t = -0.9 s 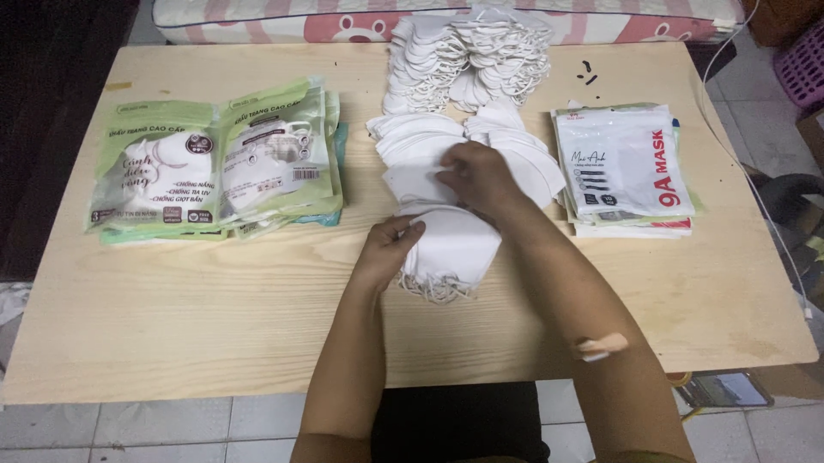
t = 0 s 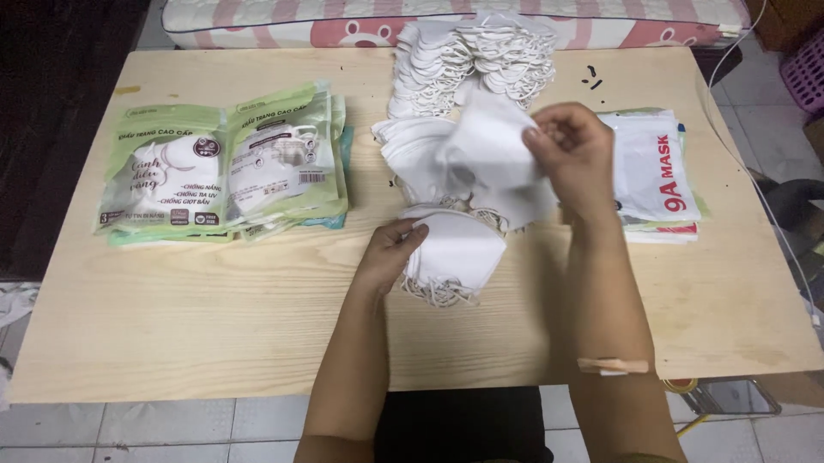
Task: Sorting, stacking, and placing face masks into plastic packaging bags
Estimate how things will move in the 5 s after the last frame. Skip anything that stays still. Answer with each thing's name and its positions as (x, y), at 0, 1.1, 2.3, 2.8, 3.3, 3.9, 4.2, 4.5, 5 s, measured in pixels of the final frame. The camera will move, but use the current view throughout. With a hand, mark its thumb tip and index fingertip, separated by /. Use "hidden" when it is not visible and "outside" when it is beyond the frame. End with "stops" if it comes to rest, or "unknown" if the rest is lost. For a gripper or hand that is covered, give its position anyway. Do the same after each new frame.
stack of white face masks: (453, 255) (451, 224) (443, 222) (448, 213) (446, 227) (456, 228) (456, 228) (445, 220) (448, 222)
white folded face mask: (496, 154) (450, 214) (439, 212) (445, 206) hidden hidden hidden hidden hidden
white folded face mask: hidden (545, 169) (545, 169) (526, 183) (506, 203) (476, 217) (474, 217) (462, 209) (464, 211)
white folded face mask: hidden hidden hidden hidden hidden (547, 175) (547, 175) (527, 175) (535, 176)
left hand: (425, 226)/(430, 218) (417, 185)/(431, 182) (410, 195)/(417, 188) (422, 187)/(422, 181) (423, 189)/(425, 181) (420, 197)/(426, 185) (422, 201)/(428, 188) (400, 192)/(407, 179) (409, 196)/(416, 188)
right hand: (525, 131)/(536, 119) (488, 184)/(483, 174) (461, 186)/(458, 176) (522, 189)/(534, 162) (505, 188)/(513, 174) (462, 195)/(463, 186) (466, 195)/(464, 184) (531, 181)/(546, 155) (537, 169)/(555, 157)

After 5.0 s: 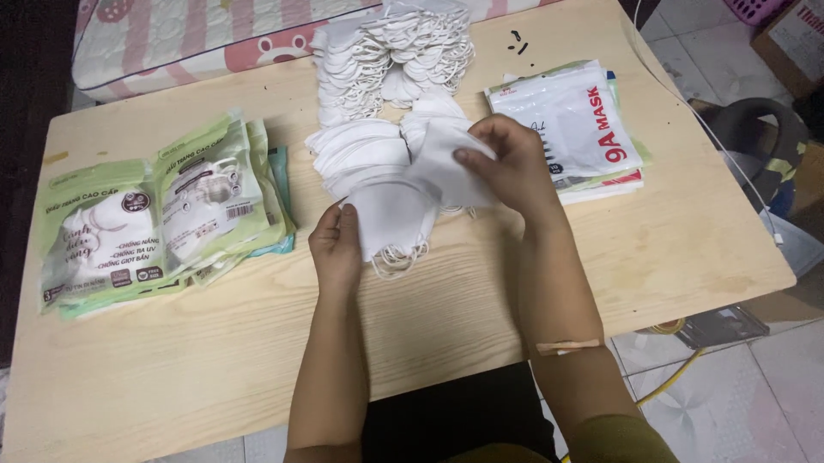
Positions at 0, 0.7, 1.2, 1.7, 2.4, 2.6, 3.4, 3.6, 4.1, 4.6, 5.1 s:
stack of white face masks: (390, 224) (402, 240) (393, 229) (384, 232) (395, 237) (394, 232) (391, 229) (387, 234) (387, 232) (401, 236) (409, 242)
white folded face mask: (452, 165) (405, 235) (393, 222) (377, 223) hidden hidden hidden hidden hidden hidden hidden
white folded face mask: hidden (466, 155) (453, 158) (437, 211) (396, 229) (394, 224) (390, 221) hidden hidden hidden hidden
white folded face mask: hidden hidden hidden (439, 136) (439, 136) (436, 144) (469, 153) (404, 191) (388, 205) (401, 228) (409, 236)
left hand: (344, 206)/(351, 197) (364, 213)/(368, 201) (351, 217)/(356, 209) (351, 214)/(357, 206) (363, 214)/(365, 203) (357, 210)/(359, 200) (352, 210)/(354, 200) (349, 207)/(350, 199) (359, 204)/(360, 190) (378, 211)/(380, 194) (381, 212)/(392, 198)
right hand: (458, 155)/(471, 140) (391, 214)/(392, 200) (463, 159)/(470, 133) (435, 191)/(436, 172) (396, 204)/(392, 190) (422, 170)/(447, 119) (455, 157)/(450, 140) (415, 185)/(411, 166) (381, 227)/(374, 201) (404, 210)/(396, 207) (398, 212)/(397, 206)

